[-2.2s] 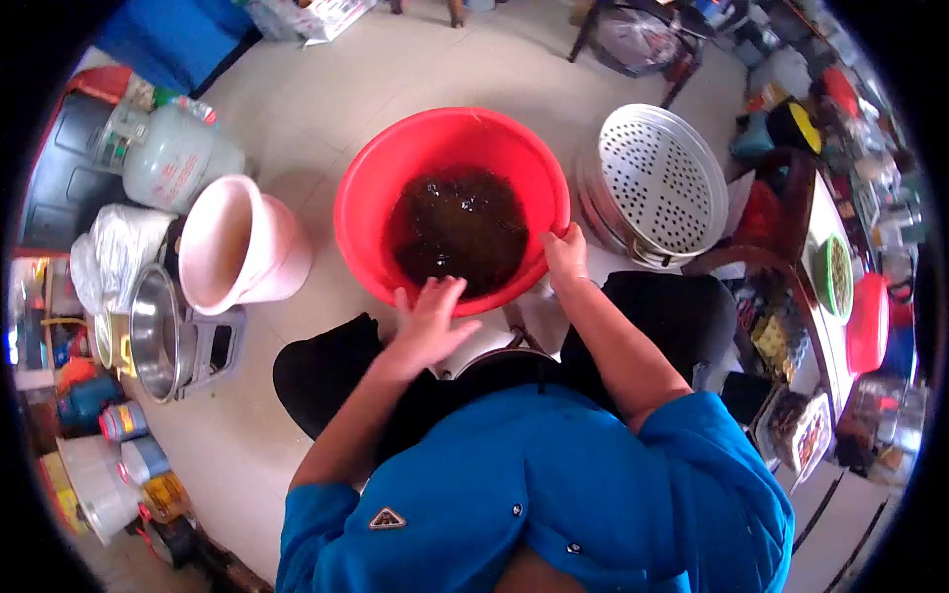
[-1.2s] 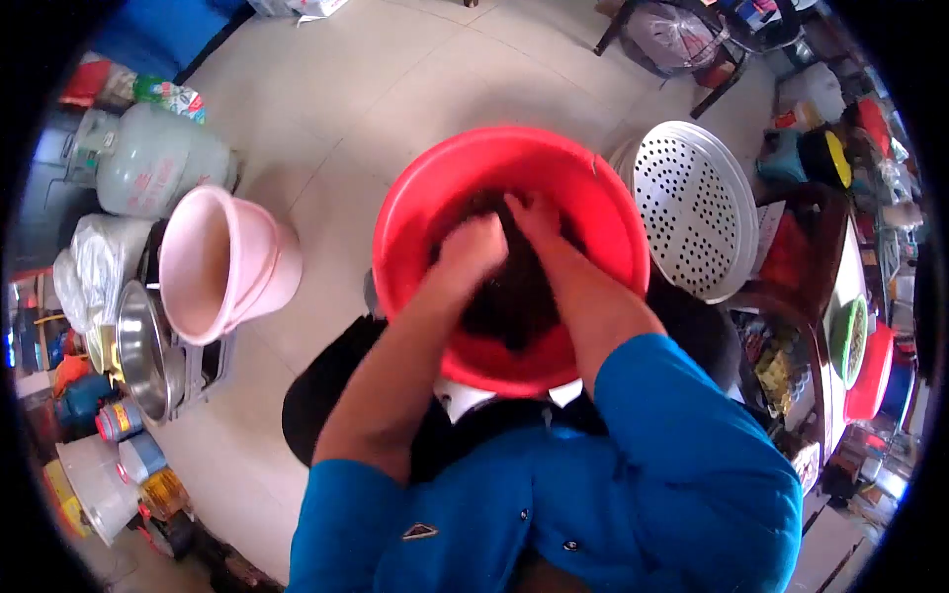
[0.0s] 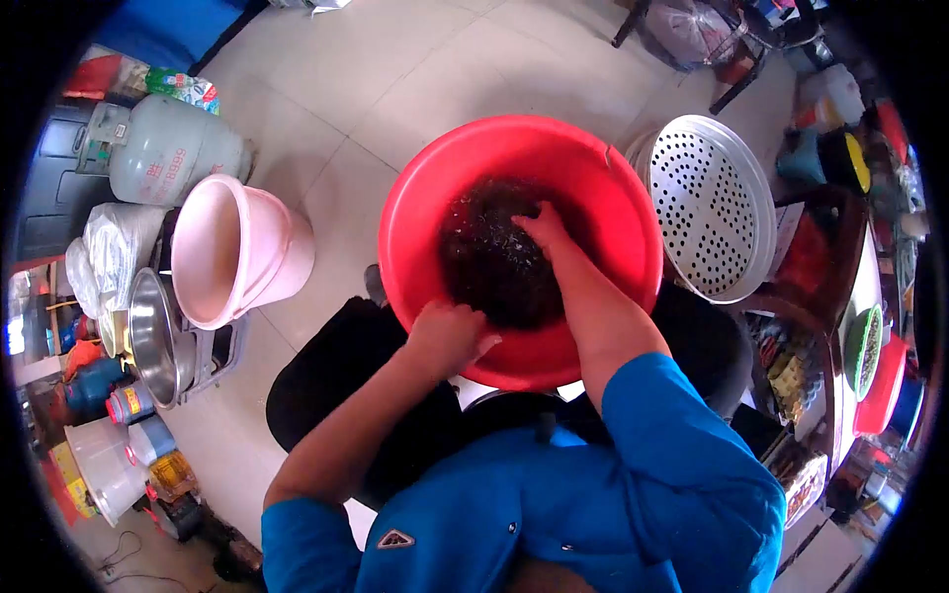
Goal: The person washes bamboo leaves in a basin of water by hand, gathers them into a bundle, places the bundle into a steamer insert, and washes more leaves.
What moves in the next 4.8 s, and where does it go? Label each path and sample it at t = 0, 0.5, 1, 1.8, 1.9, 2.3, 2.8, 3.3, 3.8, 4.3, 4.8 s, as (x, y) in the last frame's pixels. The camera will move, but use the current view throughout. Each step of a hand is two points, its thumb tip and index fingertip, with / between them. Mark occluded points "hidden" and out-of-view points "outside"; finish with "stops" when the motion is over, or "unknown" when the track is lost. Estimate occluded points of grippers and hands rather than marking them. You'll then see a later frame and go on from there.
bundle of bamboo leaves: hidden hidden (500, 180) (412, 220) (405, 223) (425, 198) (438, 198) (417, 227) (388, 217) (411, 206) (419, 205)
left hand: (485, 342)/(470, 330) (465, 307)/(449, 303) (458, 210)/(442, 190) (376, 198)/(391, 193) (375, 198)/(389, 195) (395, 175)/(412, 179) (396, 171)/(410, 168) (357, 188)/(375, 190) (356, 197)/(375, 195) (372, 179)/(389, 176) (384, 172)/(400, 176)
right hand: (511, 219)/(526, 205) (500, 214)/(502, 208) (508, 180)/(505, 177) (502, 202)/(514, 185) (492, 205)/(508, 174) (509, 205)/(507, 199) (456, 181)/(450, 191) (487, 272)/(488, 266) (416, 228)/(410, 234) (504, 217)/(512, 197) (509, 172)/(505, 170)

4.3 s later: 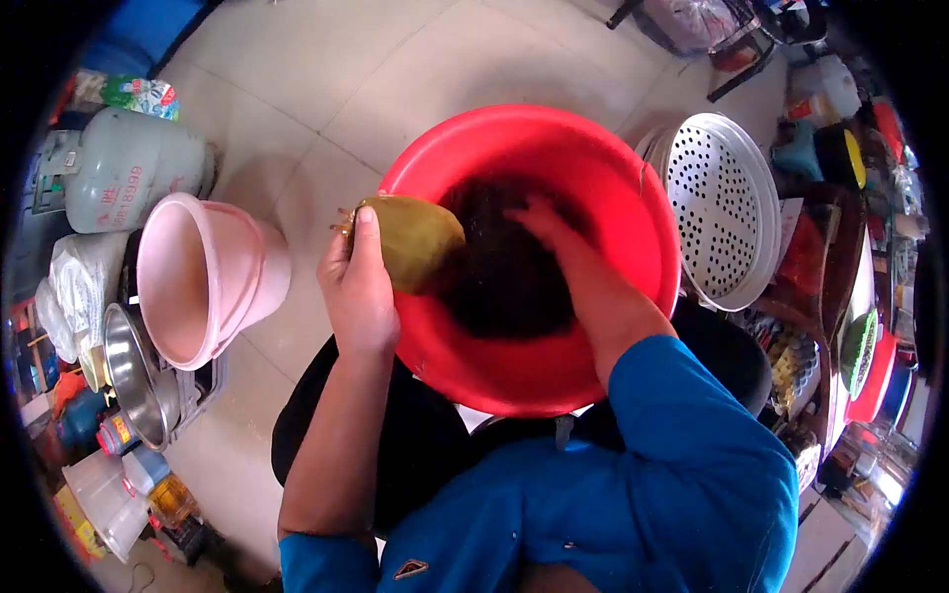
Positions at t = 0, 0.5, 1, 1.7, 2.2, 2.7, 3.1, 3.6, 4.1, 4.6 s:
bundle of bamboo leaves: (414, 242) (422, 239) (454, 271) (382, 248) (405, 235) (464, 263) (410, 240) (389, 245) (406, 233) (404, 235)
left hand: (360, 210)/(381, 202) (375, 199)/(396, 201) (395, 209)/(426, 206) (324, 219)/(349, 220) (356, 204)/(376, 207) (398, 202)/(427, 203) (327, 213)/(345, 211) (341, 213)/(358, 216) (358, 191)/(375, 189) (332, 209)/(349, 204)
right hand: (502, 221)/(508, 197) (514, 178)/(508, 173) (431, 235)/(421, 235) (490, 209)/(496, 182) (522, 198)/(522, 196) (446, 233)/(437, 241) (494, 289)/(498, 280) (496, 213)/(496, 201) (497, 196)/(491, 189) (469, 277)/(473, 271)

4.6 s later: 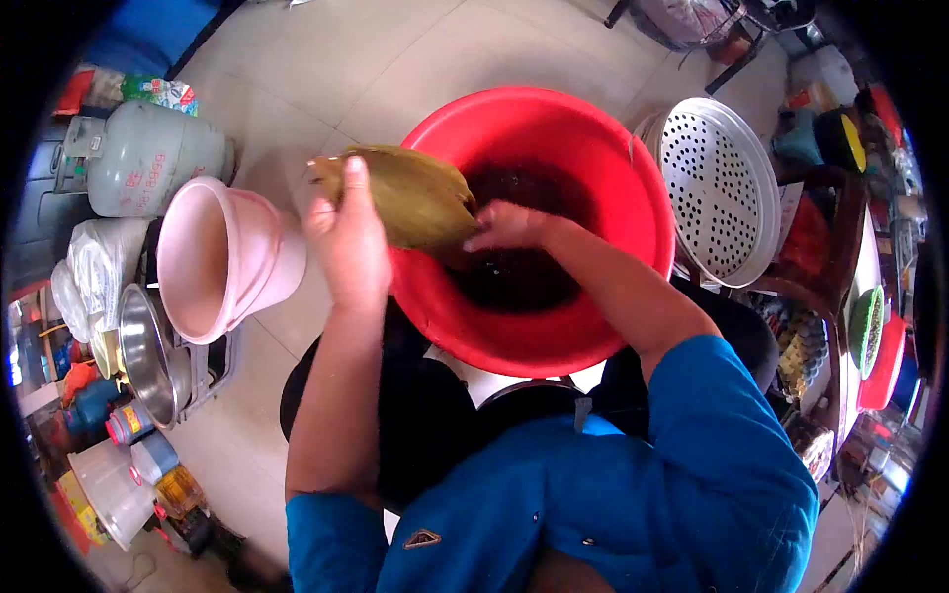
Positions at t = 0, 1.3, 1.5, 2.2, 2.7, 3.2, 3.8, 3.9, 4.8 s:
bundle of bamboo leaves: (411, 199) (425, 200) (397, 211) (397, 193) (416, 192) (412, 208) (452, 203) (472, 205) (490, 221)
left hand: (348, 158)/(362, 157) (403, 161)/(407, 161) (321, 168)/(335, 166) (360, 161)/(367, 160) (386, 149)/(396, 155) (360, 167)/(371, 167) (449, 163)/(450, 156) (473, 171)/(473, 162) (482, 178)/(484, 168)
right hand: (473, 247)/(477, 243) (429, 211)/(439, 216) (495, 269)/(494, 261) (518, 204)/(516, 193) (485, 179)/(470, 170) (486, 253)/(488, 246) (482, 146)/(458, 158) (484, 181)/(473, 169) (498, 172)/(491, 158)

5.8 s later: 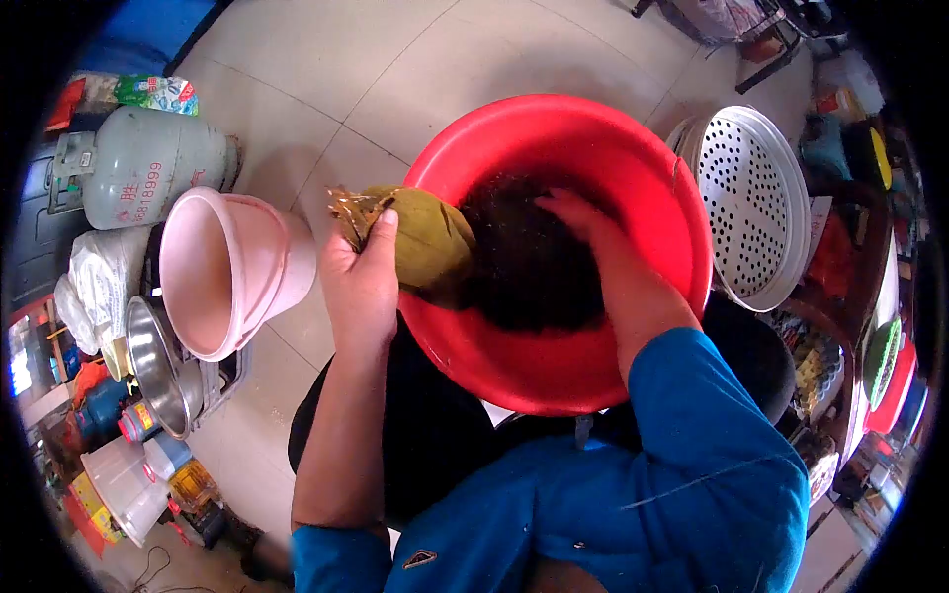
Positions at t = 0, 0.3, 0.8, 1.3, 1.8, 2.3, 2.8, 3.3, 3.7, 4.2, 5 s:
bundle of bamboo leaves: (423, 242) (427, 243) (441, 232) (464, 250) (386, 245) (406, 240) (412, 230) (417, 247) (417, 252) (393, 249) (410, 230)
left hand: (385, 208)/(389, 199) (392, 212)/(398, 203) (422, 192)/(425, 176) (452, 230)/(454, 224) (315, 213)/(321, 203) (356, 208)/(366, 198) (370, 189)/(376, 181) (377, 203)/(384, 194) (344, 208)/(362, 191) (317, 216)/(325, 203) (360, 192)/(369, 183)
right hand: (535, 202)/(536, 190) (535, 192)/(532, 187) (513, 221)/(495, 220) (460, 267)/(448, 258) (516, 211)/(523, 197) (514, 209)/(513, 192) (529, 186)/(515, 164) (443, 191)/(440, 181) (395, 217)/(415, 220) (530, 253)/(535, 248) (520, 175)/(509, 182)

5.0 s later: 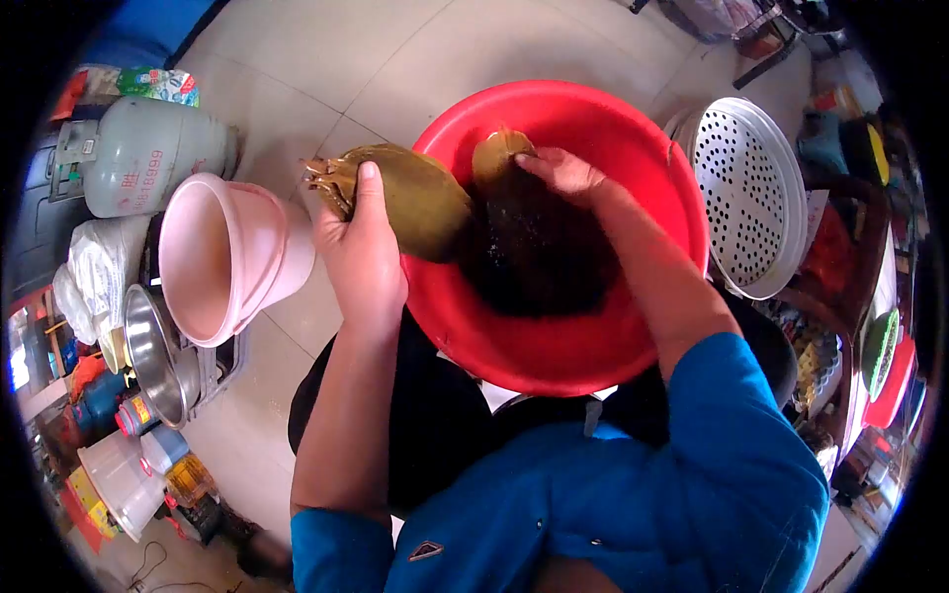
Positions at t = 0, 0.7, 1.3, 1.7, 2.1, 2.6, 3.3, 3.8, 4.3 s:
bundle of bamboo leaves: (409, 202) (413, 217) (400, 203) (431, 218) (378, 203) (384, 219) (400, 215) (413, 192) (398, 216)
left hand: (362, 163)/(371, 157) (326, 186)/(338, 174) (350, 172)/(362, 163) (374, 168)/(387, 161) (342, 176)/(339, 165) (339, 194)/(339, 180) (355, 191)/(352, 177) (420, 183)/(422, 178) (347, 188)/(360, 175)
right hand: (516, 160)/(506, 168) (519, 259)/(509, 247) (538, 167)/(535, 154) (452, 198)/(448, 200) (414, 187)/(429, 130) (460, 267)/(450, 228) (522, 199)/(527, 199) (449, 230)/(443, 178) (480, 235)/(478, 218)

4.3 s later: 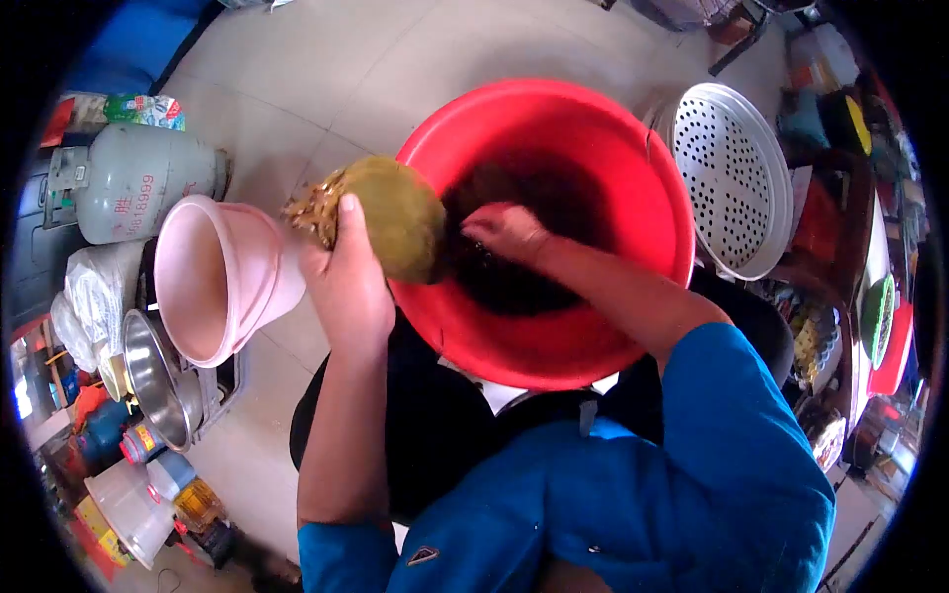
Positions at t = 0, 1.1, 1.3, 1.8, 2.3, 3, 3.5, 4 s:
bundle of bamboo leaves: (387, 218) (440, 203) (427, 210) (391, 209) (397, 201) (392, 211) (366, 216) (392, 202)
left hand: (337, 194)/(348, 182) (387, 158)/(406, 143) (389, 177)/(399, 172) (342, 184)/(355, 179) (357, 169)/(366, 165) (313, 176)/(315, 168) (304, 191)/(310, 183) (340, 175)/(346, 166)
right hand: (470, 237)/(467, 221) (433, 172)/(428, 169) (431, 224)/(419, 208) (500, 199)/(497, 179) (498, 185)/(493, 187) (489, 253)/(495, 243) (421, 221)/(419, 237) (506, 195)/(504, 187)

